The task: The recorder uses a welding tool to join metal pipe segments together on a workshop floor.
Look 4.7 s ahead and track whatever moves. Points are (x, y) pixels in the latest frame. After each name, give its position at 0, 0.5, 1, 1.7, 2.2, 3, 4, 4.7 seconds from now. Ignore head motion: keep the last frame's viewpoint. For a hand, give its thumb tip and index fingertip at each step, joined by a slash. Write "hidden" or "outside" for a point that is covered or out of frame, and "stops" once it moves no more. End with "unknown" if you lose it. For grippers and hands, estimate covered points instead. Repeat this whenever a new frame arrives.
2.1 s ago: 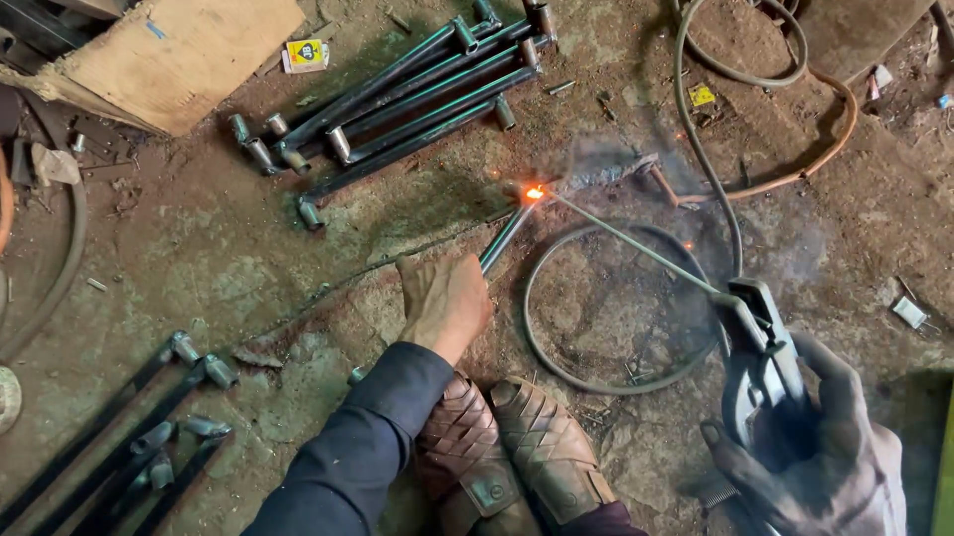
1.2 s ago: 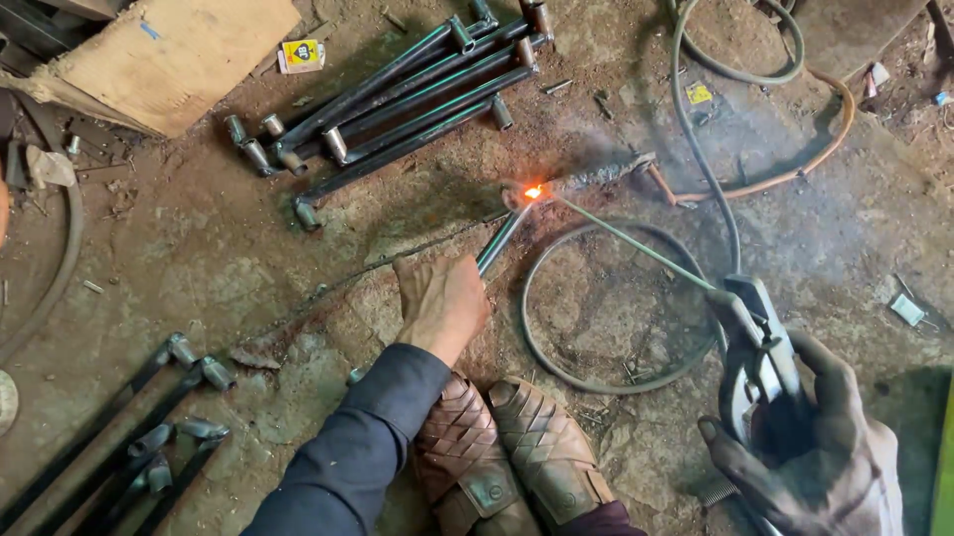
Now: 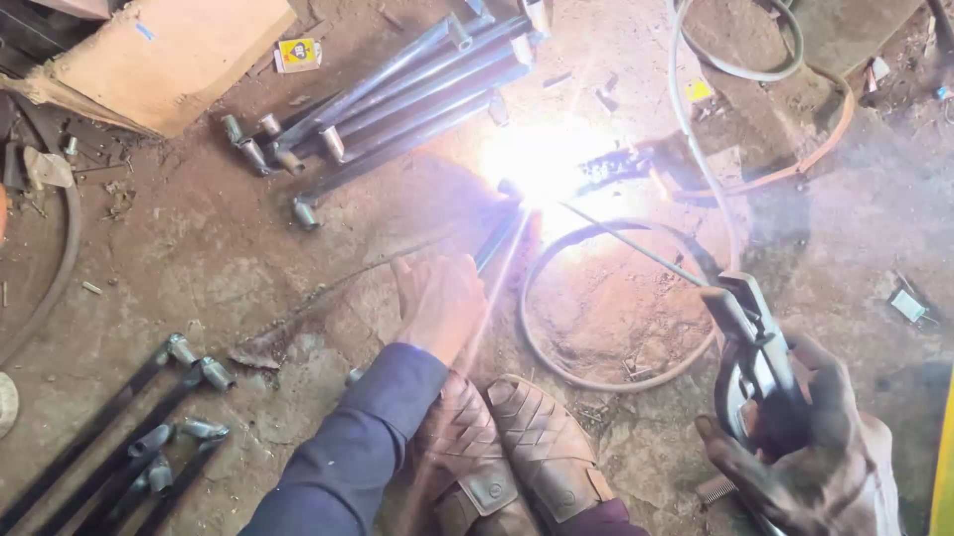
dark metal pipe with short end sleeves: (483, 258) (481, 259) (477, 263) (463, 254) (467, 246) (459, 252) stops
welding electrode holder with rod: (757, 368) (770, 366) (755, 366) (808, 372) (819, 378) (785, 382) (754, 374) (758, 375)
left hand: (475, 280)/(468, 286) (474, 282)/(467, 277) (476, 281)/(464, 275) (446, 280)/(444, 259) (482, 250)/(458, 253) (469, 262)/(451, 260) (450, 280)/(442, 283) (455, 267)/(439, 274)
right hand: (710, 427)/(790, 338) (721, 420)/(809, 335) (713, 429)/(792, 336) (739, 413)/(842, 343) (748, 415)/(840, 365) (721, 437)/(814, 355) (712, 418)/(761, 360) (698, 430)/(784, 347)

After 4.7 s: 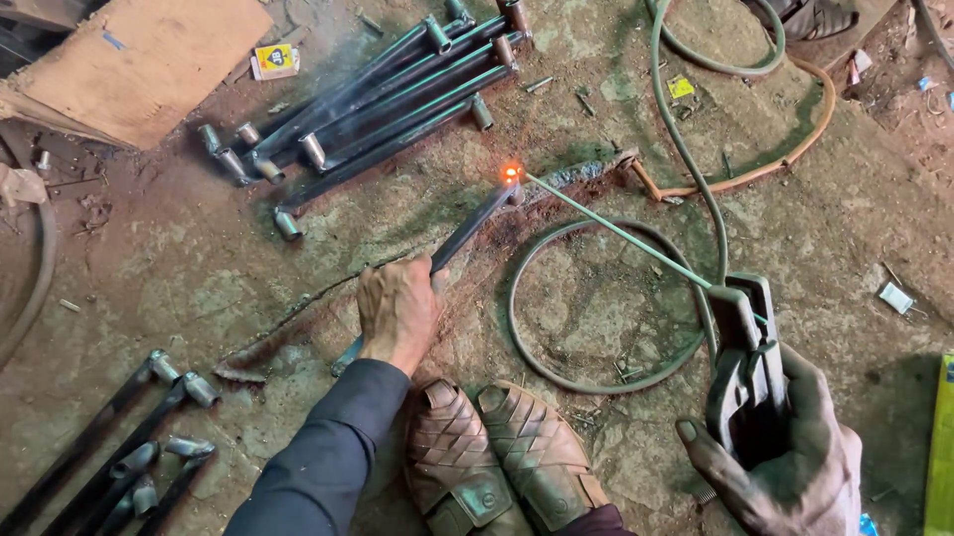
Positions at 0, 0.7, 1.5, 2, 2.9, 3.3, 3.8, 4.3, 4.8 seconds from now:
dark metal pipe with short end sleeves: (441, 258) (442, 258) (442, 256) (437, 253) (428, 249) (409, 244) (426, 252) stops
welding electrode holder with rod: (748, 372) (757, 373) (758, 372) (746, 375) (754, 384) (762, 384) (720, 386) (704, 380) (703, 377)
left hand: (444, 271)/(429, 278) (442, 268)/(429, 272) (442, 268)/(428, 278) (443, 266)/(428, 274) (436, 253)/(425, 257) (415, 255)/(408, 251) (434, 261)/(413, 270) (438, 266)/(412, 275) (439, 268)/(413, 278)
right hand: (690, 429)/(774, 343) (699, 428)/(776, 343) (702, 427)/(779, 348) (698, 429)/(769, 345) (698, 433)/(777, 356) (705, 430)/(784, 355) (664, 436)/(748, 355) (654, 434)/(731, 355) (651, 431)/(729, 351)

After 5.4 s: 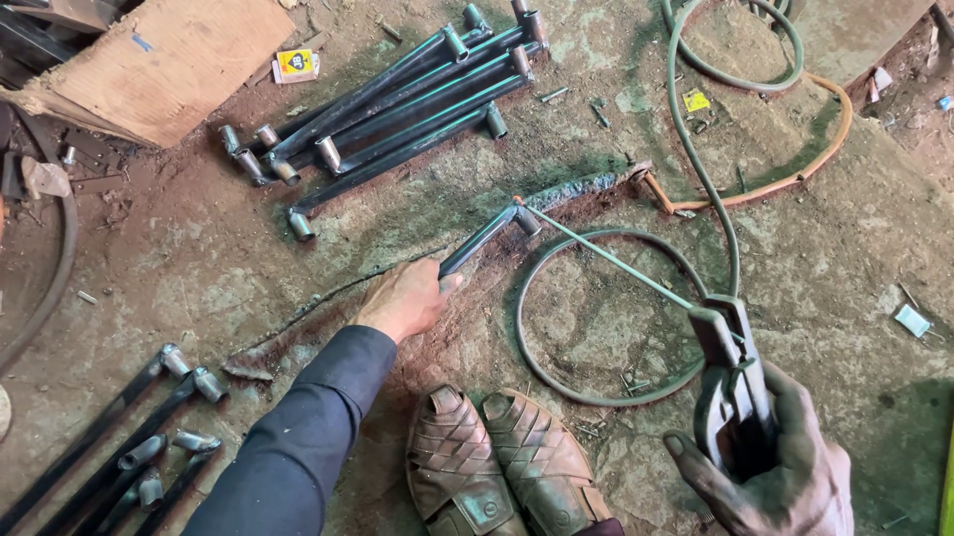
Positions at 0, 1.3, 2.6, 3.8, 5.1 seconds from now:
welding electrode holder with rod: (733, 390) (739, 377) (737, 375) (794, 350) (747, 375)
right hand: (681, 448)/(758, 363) (688, 435)/(761, 352) (690, 431)/(761, 347) (755, 418)/(768, 368) (692, 431)/(754, 351)

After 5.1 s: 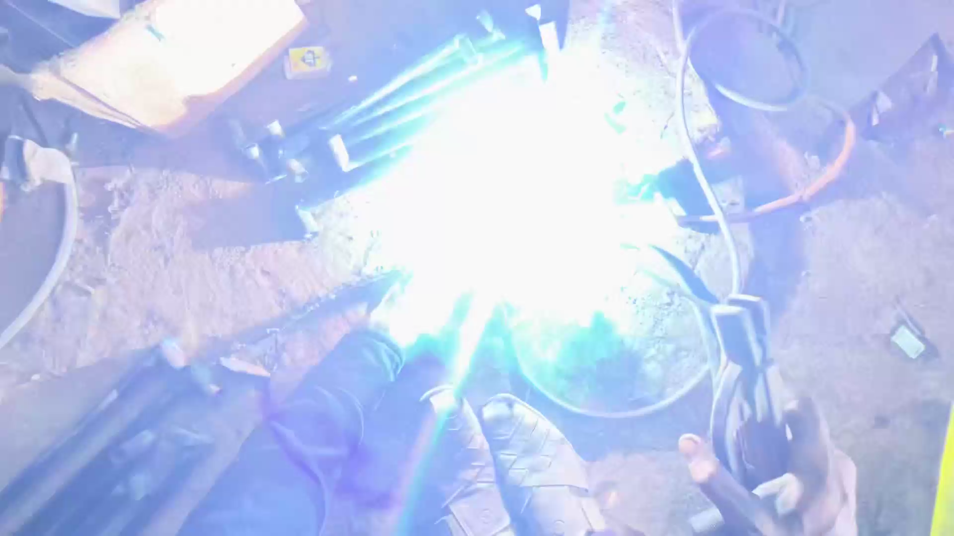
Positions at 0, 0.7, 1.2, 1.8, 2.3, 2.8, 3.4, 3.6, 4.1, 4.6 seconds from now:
welding electrode holder with rod: (748, 393) (742, 388) (744, 388) (780, 396) (836, 373) (758, 375) stops
left hand: (456, 289)/(439, 287) (463, 284)/(439, 288) (463, 285)/(439, 291) (466, 290)/(443, 290) (460, 288)/(435, 292) (459, 286)/(443, 274) (455, 284)/(435, 288) (454, 291)/(435, 286) (461, 286)/(436, 292) (428, 299)/(425, 287)
right hand: (694, 447)/(756, 369) (689, 445)/(763, 363) (698, 445)/(768, 360) (778, 403)/(753, 373) (766, 419)/(828, 374) (709, 437)/(797, 355) (705, 422)/(792, 343) (712, 424)/(801, 344) (710, 423)/(804, 338) (709, 423)/(790, 352)

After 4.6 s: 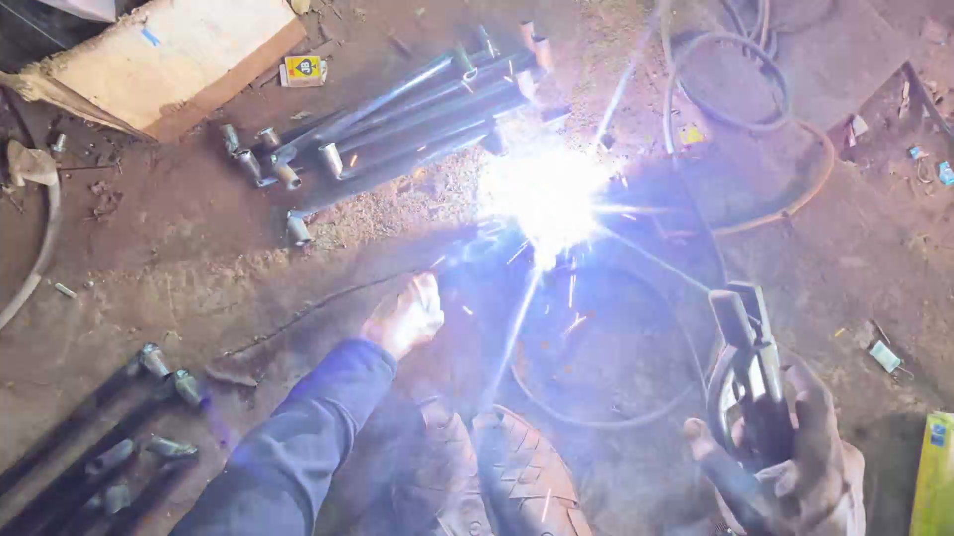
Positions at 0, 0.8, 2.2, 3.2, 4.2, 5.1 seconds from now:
welding electrode holder with rod: (750, 381) (770, 383) (725, 391) (725, 395) (759, 430) (727, 415)
left hand: (421, 309)/(417, 296) (411, 313)/(402, 310) (416, 308)/(430, 292) (443, 297)/(427, 299) (440, 283)/(423, 279) (441, 278)/(418, 277)
right hand: (702, 433)/(779, 362) (709, 431)/(802, 359) (677, 449)/(739, 363) (680, 444)/(725, 380) (696, 476)/(776, 403) (675, 467)/(746, 394)

